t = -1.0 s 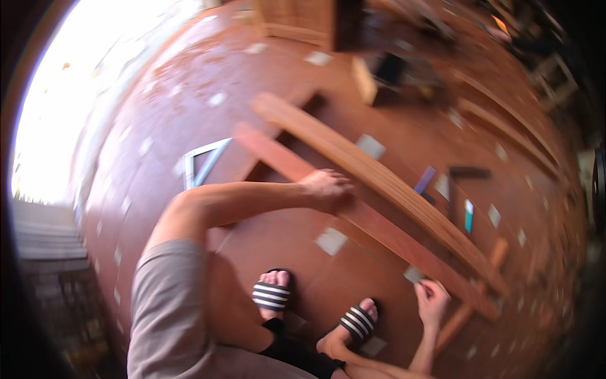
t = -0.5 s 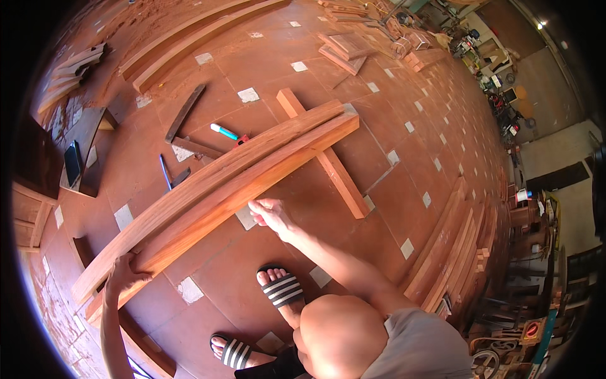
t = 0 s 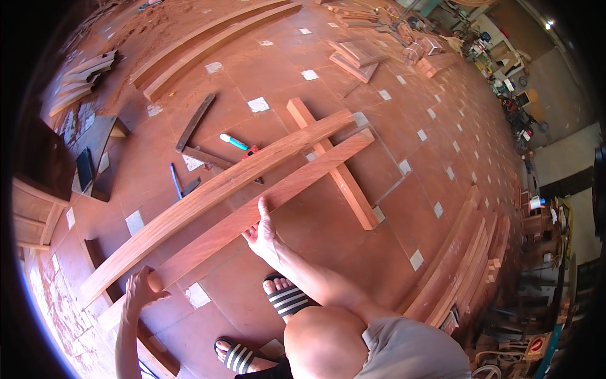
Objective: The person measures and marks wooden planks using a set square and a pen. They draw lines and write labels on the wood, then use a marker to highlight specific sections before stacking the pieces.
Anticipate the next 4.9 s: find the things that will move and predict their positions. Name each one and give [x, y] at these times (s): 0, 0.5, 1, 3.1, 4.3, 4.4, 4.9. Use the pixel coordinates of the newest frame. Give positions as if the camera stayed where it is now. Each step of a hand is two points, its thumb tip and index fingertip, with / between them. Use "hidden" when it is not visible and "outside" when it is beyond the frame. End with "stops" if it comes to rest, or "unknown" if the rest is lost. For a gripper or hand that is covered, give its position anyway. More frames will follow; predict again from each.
reddish wooden plank: [224, 232] [219, 223] [343, 61] [181, 266] [212, 254] [214, 248] [217, 254]
light brown curved wooden plank: [204, 198] [204, 198] [204, 198] [186, 200] [222, 226] [219, 227] [213, 238]
left hand: [166, 294]/[152, 273] [201, 275]/[177, 265] [194, 262]/[181, 236] [139, 233]/[137, 247] [176, 310]/[142, 262] [167, 303]/[139, 263] [161, 312]/[137, 272]
right hand: [265, 198]/[251, 205] [367, 106]/[337, 95] outside [214, 181]/[240, 170] [275, 228]/[234, 183] [274, 222]/[233, 183] [270, 228]/[233, 199]

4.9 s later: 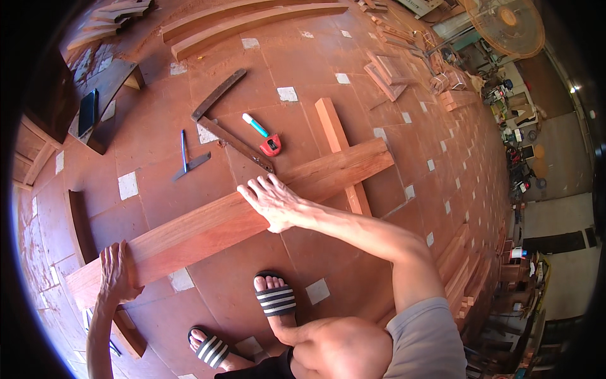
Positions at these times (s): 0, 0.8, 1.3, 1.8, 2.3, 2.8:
reddish wooden plank: [210, 239] [197, 252] [198, 253] [186, 269] [180, 258] [221, 243]
light brown curved wooden plank: [203, 217] [183, 230] [179, 225] [163, 232] [171, 235] [200, 224]
left hand: [137, 287]/[120, 240] [138, 283]/[125, 262] [128, 277]/[135, 269] [142, 297]/[142, 275] [132, 276]/[140, 267] [100, 310]/[82, 292]
right hand: [273, 223]/[243, 185] [236, 190]/[273, 189] [237, 177]/[273, 176] [239, 176]/[275, 174] [247, 185]/[274, 180] [338, 169]/[338, 139]

